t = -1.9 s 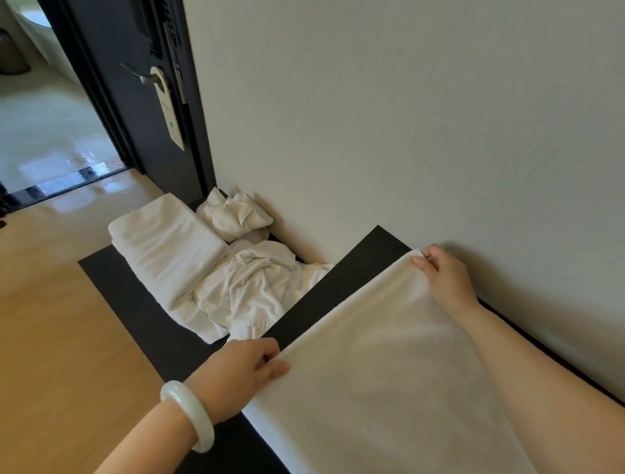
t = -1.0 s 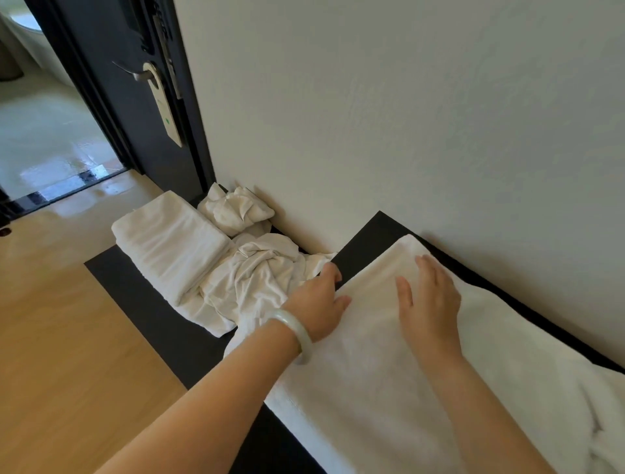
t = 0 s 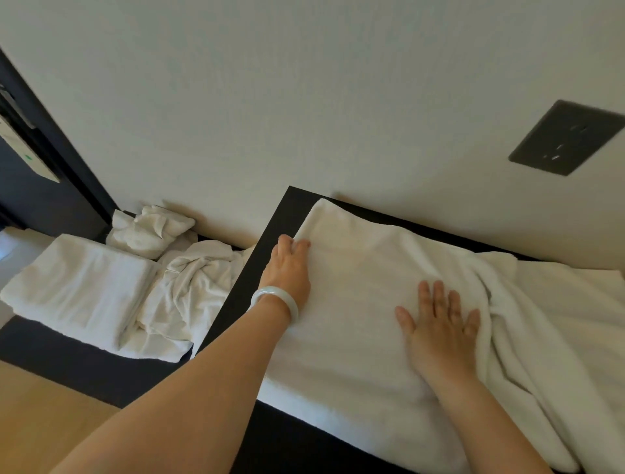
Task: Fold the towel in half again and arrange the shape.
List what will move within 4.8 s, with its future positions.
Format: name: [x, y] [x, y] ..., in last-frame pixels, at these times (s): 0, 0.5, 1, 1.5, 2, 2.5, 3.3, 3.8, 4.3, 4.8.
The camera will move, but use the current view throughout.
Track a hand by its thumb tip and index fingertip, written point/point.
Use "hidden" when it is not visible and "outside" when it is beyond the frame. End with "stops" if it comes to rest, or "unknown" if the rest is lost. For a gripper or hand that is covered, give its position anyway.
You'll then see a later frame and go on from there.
white bath towel: [483, 357] [479, 360] [475, 367] [389, 336] [396, 334] [403, 335] [446, 346] [438, 360] [431, 363] [428, 356]
left hand: [297, 268]/[305, 242] [329, 280]/[328, 249] [330, 292]/[328, 257] [283, 290]/[285, 254] [343, 307]/[344, 267] [540, 426]/[553, 370] [503, 358]/[500, 313] [468, 378]/[464, 327] [424, 375]/[402, 321] [436, 363]/[414, 308]
right hand: [405, 305]/[429, 280] [422, 316]/[448, 292] [408, 355]/[435, 320] [298, 313]/[323, 281] [506, 353]/[486, 329] [563, 450]/[546, 408] outside outside outside [552, 391]/[548, 366]

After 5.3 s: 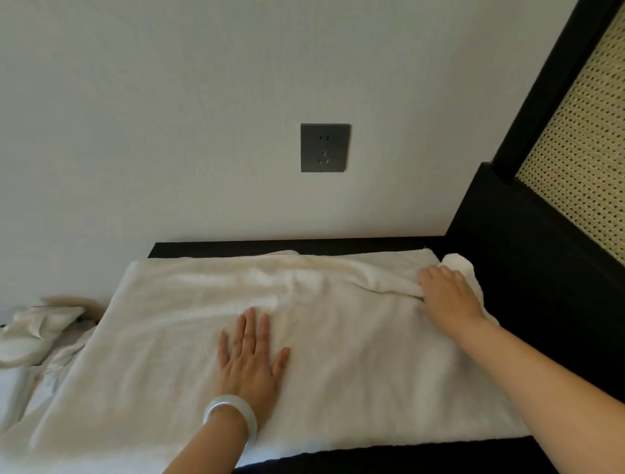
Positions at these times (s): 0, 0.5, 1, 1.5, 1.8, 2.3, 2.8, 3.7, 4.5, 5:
white bath towel: [288, 347] [298, 335] [314, 320] [316, 313] [319, 309] stops
left hand: [283, 348]/[259, 310] [337, 279]/[333, 261] [357, 274]/[349, 268] [338, 266]/[345, 254] [337, 266]/[340, 256] [322, 267]/[317, 252] [305, 254]/[299, 250] [297, 251]/[289, 247] [293, 247]/[292, 240] [284, 246]/[277, 246]
right hand: [421, 287]/[418, 279] [431, 297]/[446, 262] [434, 275]/[445, 266] [434, 247]/[434, 257] [427, 247]/[431, 246] [418, 262]/[409, 252] [416, 256]/[423, 246] [420, 241]/[417, 237] [416, 251]/[416, 239] [427, 246]/[426, 239]

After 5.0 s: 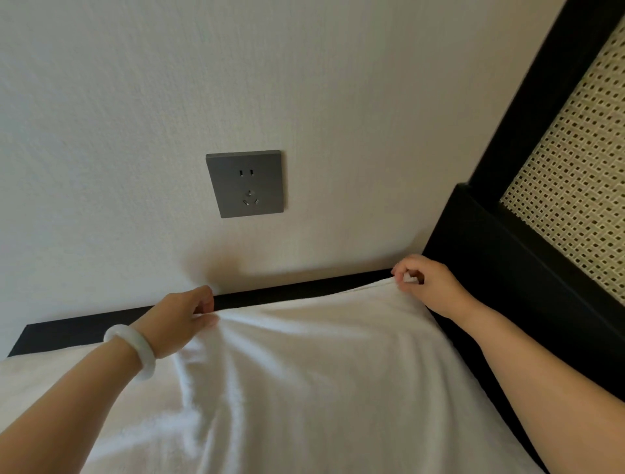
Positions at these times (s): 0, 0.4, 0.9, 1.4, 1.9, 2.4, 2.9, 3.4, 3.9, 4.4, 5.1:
white bath towel: [264, 401] [262, 401] [285, 410] [267, 384] [267, 397] [257, 399] [223, 439] [178, 446] [194, 429] [209, 425] [166, 442]
left hand: [214, 314]/[204, 318] [215, 314]/[203, 317] [223, 337]/[208, 349] [221, 310]/[214, 322] [233, 323]/[222, 315] [247, 339]/[241, 314] [165, 413]/[148, 365] [57, 411]/[74, 383] outside outside/[1, 391] outside
right hand: [400, 288]/[398, 284] [399, 288]/[396, 281] [465, 317]/[462, 311] [398, 275]/[400, 275] [389, 285]/[406, 282] [347, 309]/[347, 280] [238, 391]/[244, 343] [192, 379]/[207, 336] [179, 366]/[202, 323] [177, 369]/[203, 324] [133, 405]/[166, 348]

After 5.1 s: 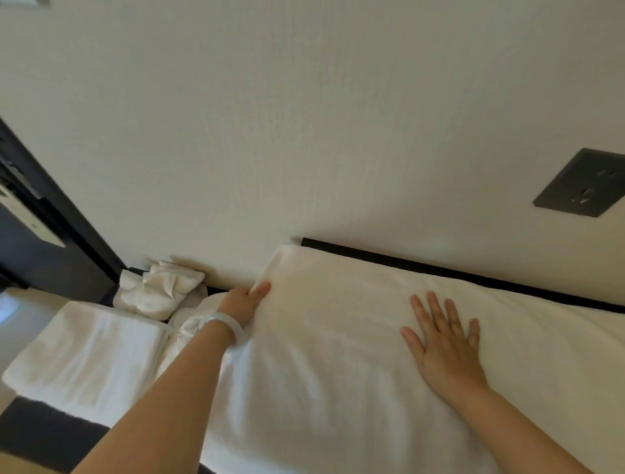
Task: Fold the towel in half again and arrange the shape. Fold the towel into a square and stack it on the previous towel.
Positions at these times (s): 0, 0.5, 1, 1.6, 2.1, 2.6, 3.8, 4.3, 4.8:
white bath towel: [430, 366] [431, 393] [418, 402] [466, 410] [495, 420] [510, 428] [493, 428] [477, 415] [469, 419]
left hand: [268, 281]/[263, 300] [238, 327]/[243, 337] [219, 377]/[210, 399] [386, 395]/[379, 348] [529, 448]/[515, 388] [537, 453]/[521, 387] [504, 382]/[492, 336] [499, 376]/[481, 329] [497, 376]/[481, 330]
right hand: [410, 328]/[420, 295] [364, 355]/[377, 317] [350, 384]/[361, 336] [582, 461]/[592, 410] outside outside [548, 410]/[536, 363] [581, 358]/[576, 324] outside

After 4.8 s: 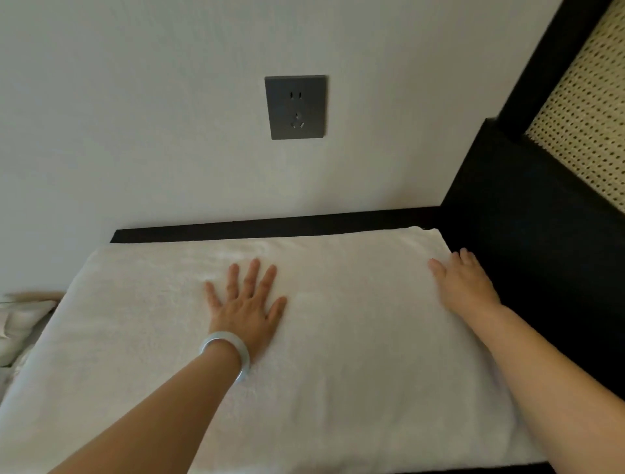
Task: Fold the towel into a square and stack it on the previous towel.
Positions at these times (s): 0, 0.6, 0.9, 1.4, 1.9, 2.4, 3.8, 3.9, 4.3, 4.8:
white bath towel: [273, 342] [272, 350] [270, 352] [247, 363] [181, 368] [188, 358] [262, 342] [263, 342] [259, 340] [257, 339]
left hand: [280, 297]/[270, 262] [363, 363]/[357, 315] [362, 361]/[356, 313] [312, 320]/[318, 296] [209, 347]/[203, 332] [228, 360]/[221, 315] [317, 364]/[298, 371] [314, 365]/[294, 373] [316, 296]/[284, 291] [304, 302]/[287, 280]
right hand: [435, 259]/[455, 245] [477, 354]/[487, 323] [465, 347]/[492, 339] [419, 315]/[415, 287] [255, 301]/[258, 278] [293, 301]/[308, 267] [291, 269]/[298, 259] [297, 264]/[299, 248] [322, 257]/[334, 228] [353, 248]/[367, 220]

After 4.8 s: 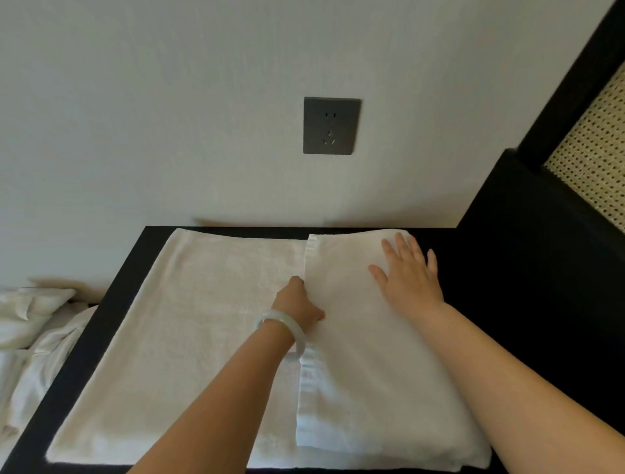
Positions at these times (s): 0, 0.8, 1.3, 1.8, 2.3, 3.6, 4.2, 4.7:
left hand: [322, 310]/[306, 287] [322, 323]/[295, 303] [326, 379]/[318, 375] [366, 375]/[357, 325] [346, 367]/[347, 322] [350, 303]/[336, 271] [353, 305]/[339, 274] [233, 334]/[224, 300]
right hand: [372, 262]/[387, 236] [374, 281]/[389, 250] [400, 355]/[409, 315] [391, 377]/[409, 331] [366, 361]/[372, 322] [383, 298]/[399, 269] [397, 354]/[416, 314] [284, 339]/[316, 299]

